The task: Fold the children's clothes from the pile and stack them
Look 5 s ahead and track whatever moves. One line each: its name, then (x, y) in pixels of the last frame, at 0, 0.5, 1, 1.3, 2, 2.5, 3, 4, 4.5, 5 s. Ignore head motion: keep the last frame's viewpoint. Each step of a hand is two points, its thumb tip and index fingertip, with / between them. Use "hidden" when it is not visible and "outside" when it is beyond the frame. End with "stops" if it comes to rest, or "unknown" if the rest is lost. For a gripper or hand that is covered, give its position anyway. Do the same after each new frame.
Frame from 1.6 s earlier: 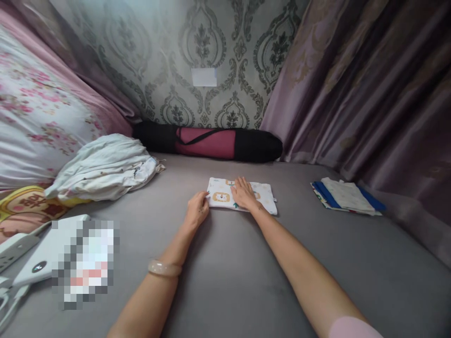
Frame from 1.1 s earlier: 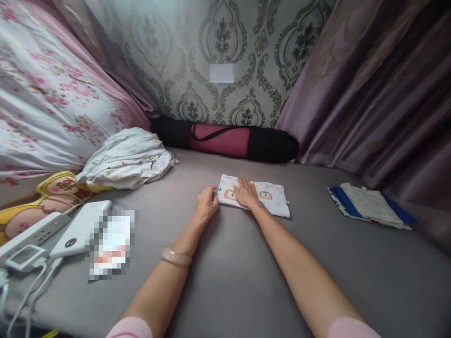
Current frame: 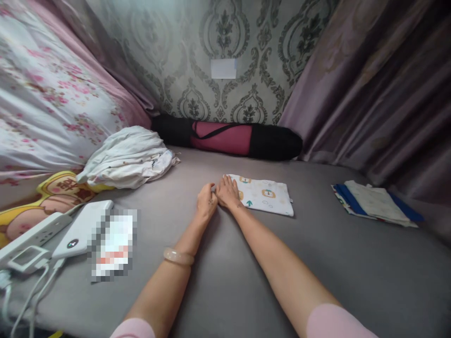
left hand: (210, 192)/(215, 185) (232, 200)/(233, 192) (246, 188)/(249, 183) (247, 189)/(248, 182) (250, 189)/(245, 180) (247, 187)/(237, 177) (242, 187)/(234, 177) (240, 185)/(232, 177) (242, 185)/(237, 178) (256, 189)/(255, 183)
right hand: (218, 186)/(222, 177) (248, 191)/(248, 182) (251, 192)/(250, 182) (251, 193)/(249, 183) (269, 191)/(272, 183) (279, 192)/(279, 184) (279, 192)/(288, 187) (281, 193)/(282, 201) (279, 192)/(277, 195) unknown

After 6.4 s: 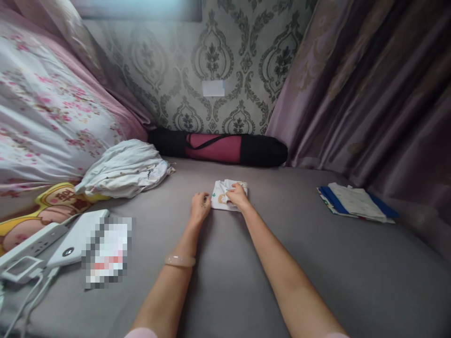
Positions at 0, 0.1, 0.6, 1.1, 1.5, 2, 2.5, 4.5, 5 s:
left hand: (208, 197)/(209, 196) (209, 197)/(210, 197) (210, 193)/(210, 197) (215, 196)/(210, 200) (212, 200)/(210, 202) (211, 200)/(208, 196) (198, 197)/(203, 193) unknown
right hand: (227, 194)/(228, 184) (226, 194)/(228, 185) (219, 194)/(216, 188) (240, 180)/(236, 178) (227, 188)/(230, 181) (215, 185)/(220, 179) (210, 190)/(214, 183) (267, 198)/(262, 198) (268, 197)/(261, 198)

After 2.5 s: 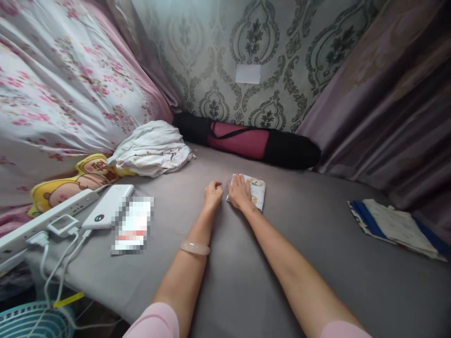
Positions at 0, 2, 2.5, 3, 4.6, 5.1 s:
white garment with lion print: (247, 192) hidden (252, 190) (251, 184) (257, 204) (261, 206)
right hand: (230, 183)/(234, 175) (291, 202)/(283, 200) stops

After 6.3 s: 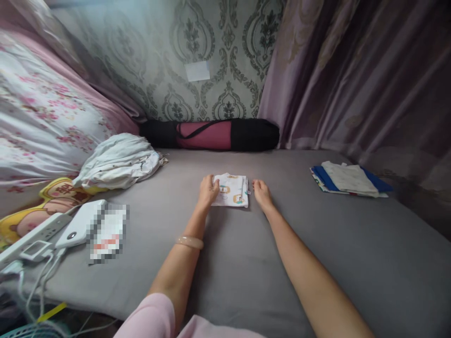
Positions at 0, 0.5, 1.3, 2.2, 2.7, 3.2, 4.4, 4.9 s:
white garment with lion print: (230, 190) (229, 190) (234, 186) (353, 171) (351, 170) (349, 170) (343, 175) hidden
left hand: (218, 181)/(215, 176) (223, 182)/(218, 182) (227, 180)/(227, 170) (220, 185)/(221, 180) (222, 190)/(220, 183) stops

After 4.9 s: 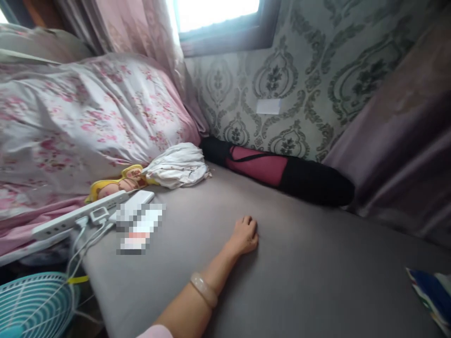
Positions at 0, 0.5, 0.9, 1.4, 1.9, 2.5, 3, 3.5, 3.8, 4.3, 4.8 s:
white baby shirt with bear: (178, 162) (178, 162) (178, 162) (178, 162) (178, 162) (178, 162) (182, 162) (182, 162) (186, 156) (225, 159) (272, 184)
left hand: (257, 235)/(258, 226) (256, 234)/(257, 226) (257, 235)/(256, 226) (251, 224)/(254, 222) (220, 194)/(221, 196) (164, 162)/(166, 158) (164, 163)/(166, 156) (175, 153)/(173, 151) (191, 134)/(192, 133) (232, 112)/(232, 109) (281, 140)/(293, 130)

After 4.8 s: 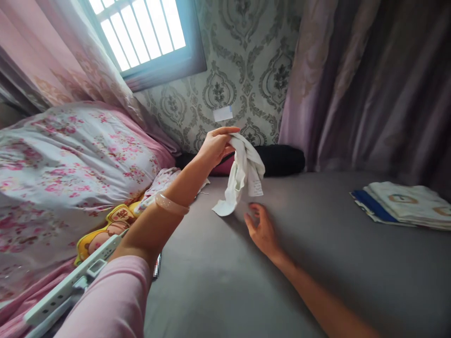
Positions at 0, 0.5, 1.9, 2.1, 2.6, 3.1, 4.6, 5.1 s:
white baby shirt with bear: (243, 171) (265, 179) (274, 244) (274, 244) (267, 230) (249, 177) (260, 197) (256, 198)
left hand: (234, 138)/(239, 130) (260, 147)/(261, 132) (247, 207)/(247, 203) (246, 204)/(245, 203) (232, 189)/(233, 189) (222, 147)/(219, 150) (242, 164)/(239, 166) (245, 162)/(242, 165)
right hand: (246, 215)/(250, 207) (260, 202)/(268, 198) (291, 203)/(292, 210) (289, 202)/(289, 206) (286, 191)/(284, 191) (282, 143)/(285, 145) (280, 165)/(278, 167) (278, 171)/(276, 173)

